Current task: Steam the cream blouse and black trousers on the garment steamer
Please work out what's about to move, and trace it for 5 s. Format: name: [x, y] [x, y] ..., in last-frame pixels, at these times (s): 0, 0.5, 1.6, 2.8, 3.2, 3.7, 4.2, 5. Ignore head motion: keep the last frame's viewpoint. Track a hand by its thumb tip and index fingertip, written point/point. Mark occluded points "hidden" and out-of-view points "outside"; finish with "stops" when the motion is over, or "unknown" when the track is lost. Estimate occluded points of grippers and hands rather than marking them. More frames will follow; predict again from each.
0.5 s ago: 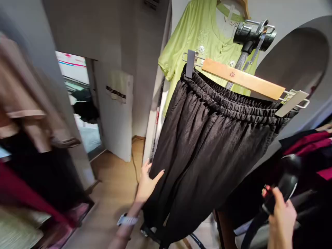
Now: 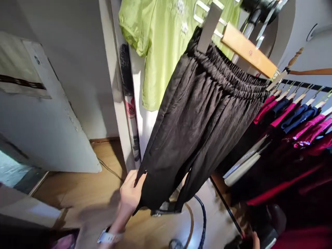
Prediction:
black trousers: [200, 128] [187, 136] [183, 129] [176, 121] [177, 128] [184, 119] [180, 115] [169, 105]
black garment steamer head: hidden hidden [173, 164] [169, 152] [164, 163] [188, 123] [169, 151] [194, 151]
left hand: [146, 173]/[143, 178] [100, 203]/[106, 202] outside outside outside outside outside outside

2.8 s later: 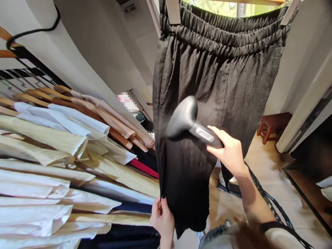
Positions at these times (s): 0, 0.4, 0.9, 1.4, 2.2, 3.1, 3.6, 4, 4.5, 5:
black trousers: [210, 104] [212, 110] [216, 100] [213, 98] [203, 92] [210, 90] [209, 92] [209, 96] [203, 96] [210, 96]
black garment steamer head: [190, 123] [193, 133] [199, 100] [196, 125] [216, 125] [213, 123] [212, 122] [206, 159] [217, 119] [210, 142]
left hand: [163, 198]/[163, 197] [171, 195]/[170, 194] [174, 197]/[174, 196] [170, 193]/[170, 192] [157, 172]/[157, 173] [172, 177]/[173, 176] [173, 181]/[174, 180] [172, 182]/[173, 181] [171, 184]/[171, 183] [169, 184]/[169, 182]
right hand: [210, 144]/[209, 127] [209, 151]/[209, 137] [209, 128]/[216, 113] [211, 145]/[211, 131] [224, 152]/[231, 138] [228, 143]/[227, 129] [228, 140]/[227, 126] [226, 165]/[219, 156] [231, 137]/[231, 122] [227, 151]/[223, 141]

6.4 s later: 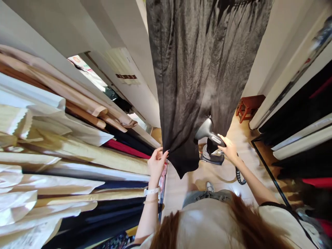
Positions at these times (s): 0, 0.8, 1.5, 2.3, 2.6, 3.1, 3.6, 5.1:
black trousers: [200, 73] [216, 89] [197, 91] [190, 114] [192, 117] [198, 122] [191, 127] [201, 118]
black garment steamer head: [207, 131] [261, 175] [235, 148] [224, 138] [199, 180] [207, 193] hidden [217, 125]
left hand: [167, 151]/[164, 149] [188, 168]/[185, 167] [175, 225]/[177, 226] outside outside outside outside outside
right hand: [220, 144]/[219, 135] [246, 193]/[258, 190] [245, 175]/[246, 162] [248, 165]/[244, 142] [226, 198]/[218, 171] [230, 212]/[223, 187] unknown

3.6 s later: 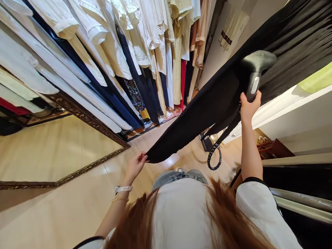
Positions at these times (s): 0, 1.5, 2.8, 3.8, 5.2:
black trousers: [233, 83] [243, 84] [242, 84] [251, 87] [253, 90]
black garment steamer head: hidden [249, 85] [258, 76] [228, 144] [243, 143]
left hand: [149, 155]/[147, 156] [153, 158]/[150, 159] [165, 161]/[161, 161] [172, 148]/[168, 147] [169, 159]/[165, 157]

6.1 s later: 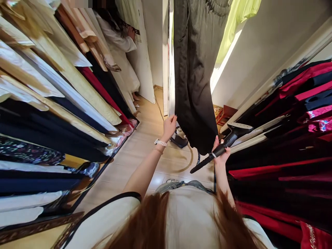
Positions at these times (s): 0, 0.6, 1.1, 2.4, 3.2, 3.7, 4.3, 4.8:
black trousers: [196, 76] [174, 84] [168, 86] [184, 80] [175, 63] [179, 92] [181, 105] [177, 118]
black garment steamer head: [234, 134] [213, 129] [206, 131] [246, 125] [249, 106] [208, 141] [212, 147] [201, 150]
left hand: [179, 115]/[178, 120] [130, 122]/[133, 123] [132, 136]/[128, 141] unknown
right hand: [224, 147]/[222, 143] [205, 144]/[204, 141] [199, 148]/[198, 143] [231, 144]/[229, 139] [230, 130]/[227, 126] [200, 164]/[198, 156] [205, 164]/[205, 158] [200, 170]/[199, 164]

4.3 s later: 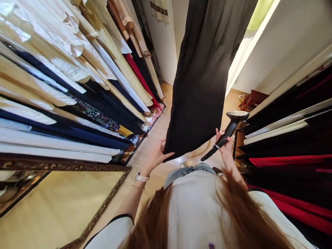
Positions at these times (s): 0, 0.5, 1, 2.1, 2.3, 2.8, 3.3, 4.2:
black trousers: [205, 76] [201, 90] [194, 95] [174, 103] [173, 106] [168, 109] [171, 105] [190, 87]
black garment steamer head: [234, 122] [222, 125] [219, 130] [168, 143] [160, 157] [155, 168] [158, 146] [175, 154]
left hand: [172, 152]/[169, 144] [170, 163]/[169, 162] [157, 181]/[158, 184] [139, 208]/[142, 208] [134, 212]/[135, 211] [124, 218]/[125, 217] [125, 214]/[128, 212] [151, 196]/[147, 194]
right hand: [225, 137]/[225, 133] [219, 143]/[218, 138] [216, 146]/[216, 143] [182, 160]/[184, 151] [178, 165]/[179, 155] [175, 172]/[174, 163] [174, 164]/[176, 155] [188, 167]/[190, 159]

